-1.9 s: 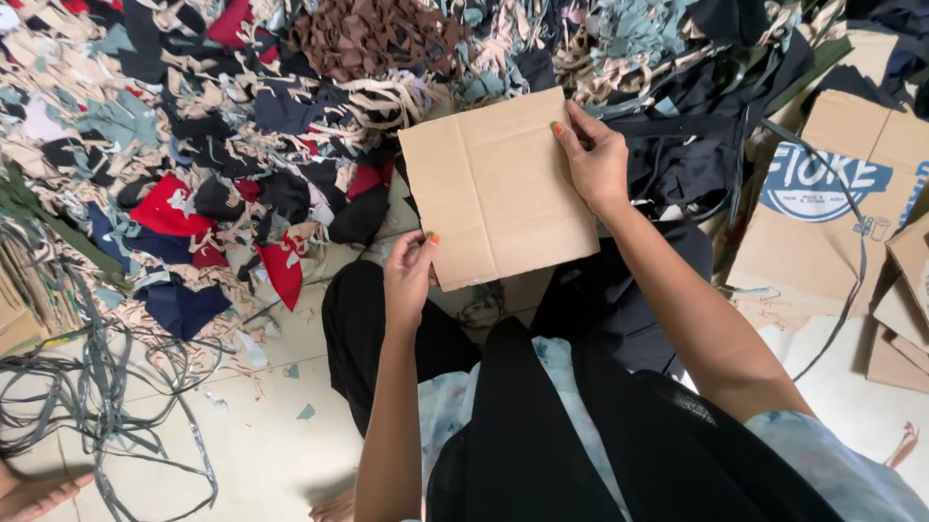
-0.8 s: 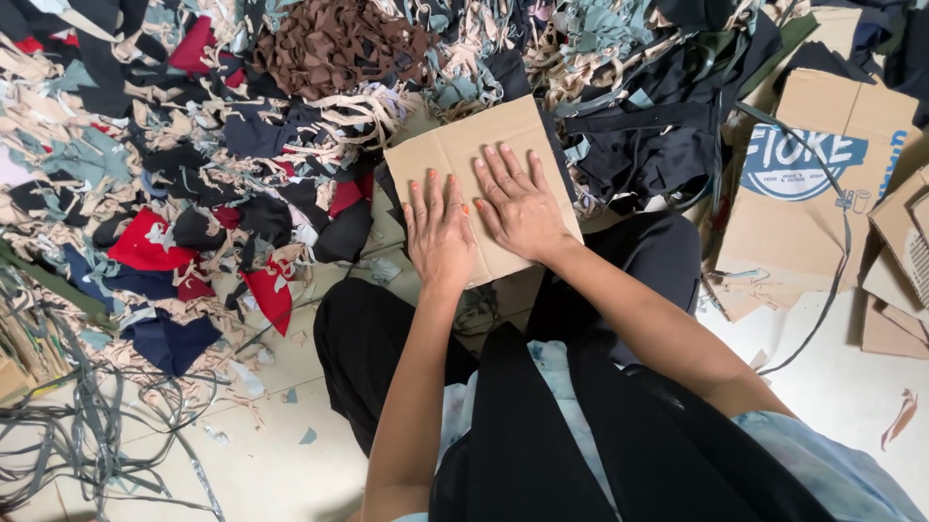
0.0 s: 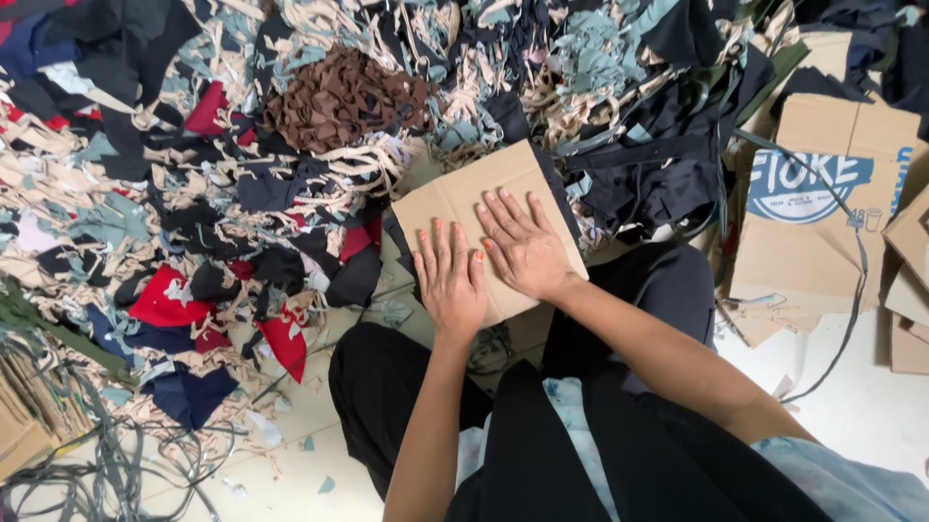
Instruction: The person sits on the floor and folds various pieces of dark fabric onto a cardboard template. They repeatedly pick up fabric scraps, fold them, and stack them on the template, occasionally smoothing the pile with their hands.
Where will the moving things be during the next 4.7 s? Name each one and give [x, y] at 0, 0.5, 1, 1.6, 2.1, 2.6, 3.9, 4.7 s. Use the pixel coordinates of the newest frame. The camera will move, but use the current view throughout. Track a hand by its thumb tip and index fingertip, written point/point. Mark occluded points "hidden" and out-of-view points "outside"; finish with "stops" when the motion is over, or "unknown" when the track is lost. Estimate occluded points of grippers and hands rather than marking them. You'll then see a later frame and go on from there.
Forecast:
wide tapered black fabric piece: [504, 115] [504, 115] [504, 115] [514, 110] [490, 102] [486, 106] [450, 185] [461, 192]
left hand: [479, 253]/[458, 225] [478, 246]/[458, 224] [475, 117]/[483, 122] [496, 103]/[492, 97] [470, 86]/[474, 80] [475, 79]/[473, 76] [391, 218]/[417, 205] [433, 223]/[411, 205]
right hand: [485, 244]/[475, 206] [483, 233]/[478, 209] [529, 93]/[523, 85] [500, 96]/[504, 87] [488, 90]/[488, 93] [521, 84]/[529, 80] [490, 168]/[481, 155] [459, 229]/[471, 177]

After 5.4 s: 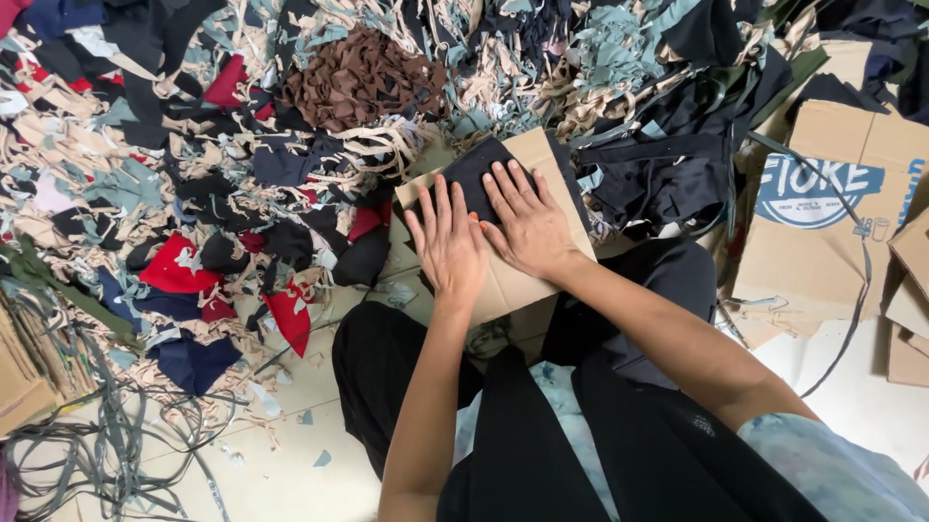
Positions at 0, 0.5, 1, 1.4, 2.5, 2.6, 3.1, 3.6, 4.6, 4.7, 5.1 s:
navy blue fabric strip: outside outside outside outside outside outside outside [605, 87] [519, 266] [517, 269] [511, 251]
black scrap tangled with beige strips: hidden hidden hidden hidden hidden hidden outside [623, 18] [514, 232] [515, 236] [534, 208]
left hand: [469, 217]/[457, 185] [472, 219]/[455, 191] [477, 221]/[458, 193] [445, 93]/[453, 87] outside outside outside [585, 45]/[576, 85] [463, 280]/[454, 280] [457, 283]/[451, 280] [449, 282]/[443, 281]
right hand: [480, 224]/[483, 178] [480, 226]/[488, 178] [486, 229]/[491, 180] [482, 106]/[477, 94] outside outside outside [614, 54]/[627, 20] [522, 252]/[518, 224] [526, 253]/[518, 230] [565, 215]/[552, 192]

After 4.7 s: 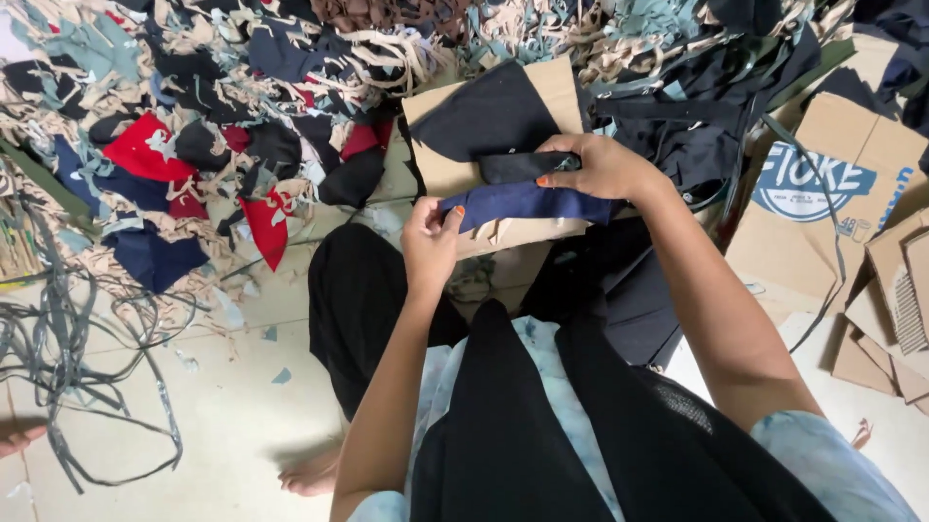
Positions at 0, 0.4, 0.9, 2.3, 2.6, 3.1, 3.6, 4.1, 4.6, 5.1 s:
navy blue fabric strip: [523, 203] [519, 185] [516, 176] [506, 177] [532, 164] [532, 164] [532, 164] [532, 164] [521, 179] [516, 181]
black scrap tangled with beige strips: [528, 165] [553, 140] [547, 133] [558, 145] [562, 141] [577, 138] [611, 134] [634, 144] [627, 169] [626, 173]
left hand: [456, 211]/[450, 209] [449, 208]/[442, 206] [484, 197]/[485, 166] [451, 191]/[461, 173] [492, 155]/[492, 154] [502, 156]/[498, 160] [556, 179]/[549, 166] [523, 176]/[520, 178] [467, 196]/[431, 192] [455, 194]/[441, 197]
right hand: [537, 185]/[532, 161] [584, 153]/[575, 125] [575, 170]/[539, 143] [559, 161]/[541, 158] [562, 149]/[542, 147] [580, 135]/[570, 101] [643, 125]/[607, 121] [674, 120]/[652, 129] [592, 177]/[627, 175] [595, 162]/[615, 157]

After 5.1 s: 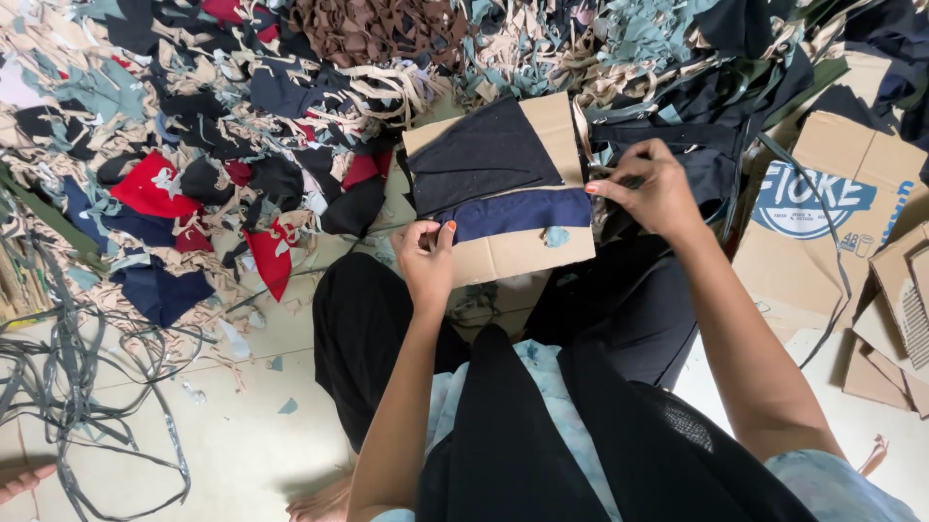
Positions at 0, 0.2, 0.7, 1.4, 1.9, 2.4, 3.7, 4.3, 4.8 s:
black scrap tangled with beige strips: [621, 200] [655, 176] [601, 157] [615, 136] [615, 136] [615, 136] hidden hidden hidden
broad black fabric strip: hidden hidden hidden hidden hidden hidden [398, 1] outside outside
black fabric strip with red speck: hidden hidden hidden hidden hidden hidden hidden outside [438, 22]
clump of brown fabric scraps: [380, 29] [380, 29] [380, 29] [380, 29] [380, 29] [380, 29] outside [379, 9] [379, 9]
left hand: [453, 226]/[439, 229] [448, 224]/[420, 225] [445, 227]/[413, 226] [438, 193]/[402, 176] [449, 168]/[431, 138] [516, 174]/[488, 139] [393, 5]/outside outside outside
right hand: [590, 191]/[610, 185] [652, 144]/[661, 134] [589, 137]/[592, 121] [521, 178]/[533, 127] [483, 176]/[498, 124] [501, 181]/[503, 131] [426, 9]/outside outside outside

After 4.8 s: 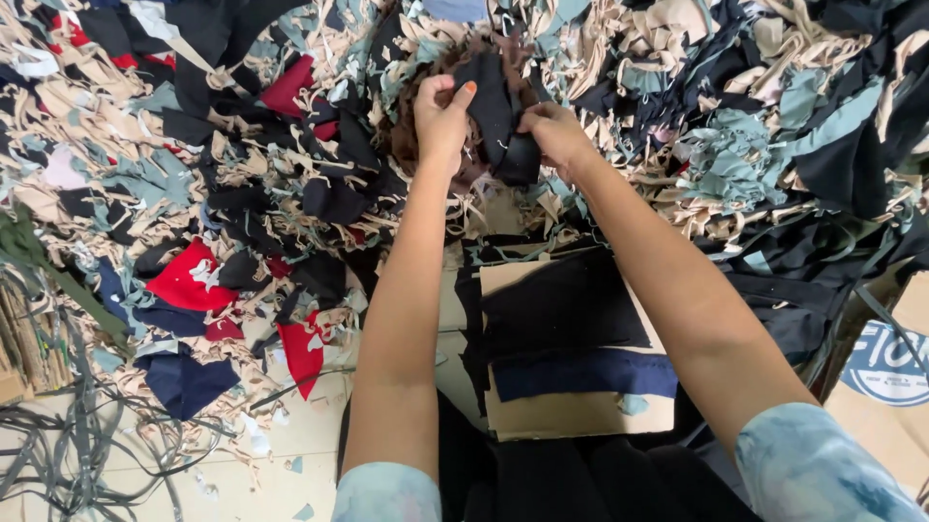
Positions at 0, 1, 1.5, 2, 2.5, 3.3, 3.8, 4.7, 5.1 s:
broad black fabric strip: [491, 104] [556, 146] [585, 155] [591, 267] [574, 387] [573, 374] stops
black fabric strip with red speck: [515, 160] [537, 183] [581, 215] [581, 215] [581, 215] [575, 180] [560, 154] [563, 186] [566, 186]
left hand: [468, 83]/[458, 82] [535, 156]/[507, 169] [509, 169]/[497, 173] [502, 259]/[484, 283] [538, 384]/[534, 354] [535, 196]/[545, 196] [557, 177]/[537, 153] [508, 195]/[507, 182] [521, 190]/[510, 181]
right hand: [522, 126]/[518, 116] [602, 127]/[579, 117] [647, 149]/[632, 138] [688, 230]/[705, 259] [599, 390]/[626, 343] [615, 168]/[602, 159] [587, 143]/[581, 135] [613, 175]/[615, 158] [607, 187]/[619, 175]

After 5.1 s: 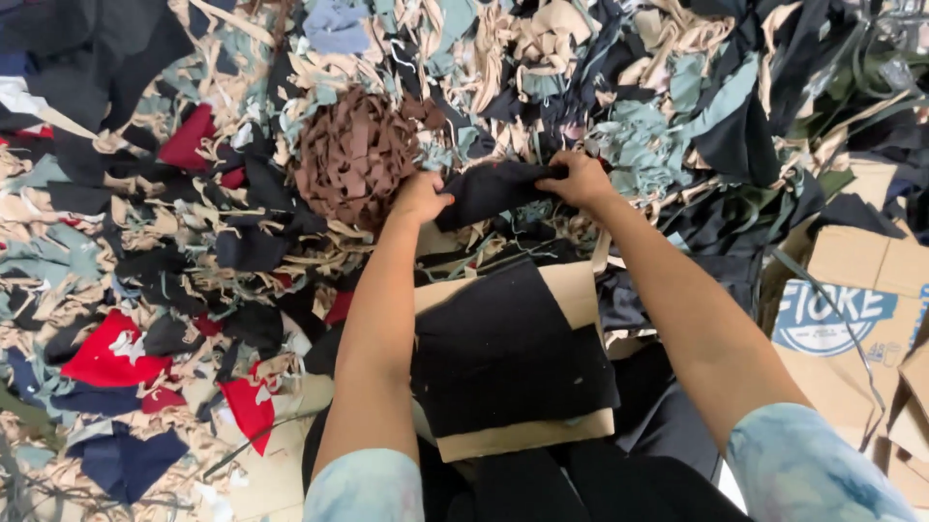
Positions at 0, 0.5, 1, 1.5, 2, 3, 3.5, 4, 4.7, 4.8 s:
black fabric strip with red speck: [498, 190] [492, 184] [492, 182] [498, 196] [530, 418] [519, 429] [514, 417] stops
left hand: [455, 201]/[444, 192] [434, 187]/[411, 169] [413, 184]/[442, 195] [419, 207]/[418, 199] [457, 433]/[450, 412] [447, 436]/[442, 412] [439, 420]/[436, 409] [438, 406]/[421, 395] [436, 402]/[424, 392] [438, 400]/[416, 385]
right hand: [539, 185]/[549, 170] [543, 155]/[549, 145] [552, 176]/[552, 162] [592, 171]/[592, 159] [630, 394]/[620, 392] [581, 389]/[583, 387] [568, 378]/[571, 375] [572, 346]/[607, 305] [471, 373]/[487, 310] [471, 369]/[489, 307]

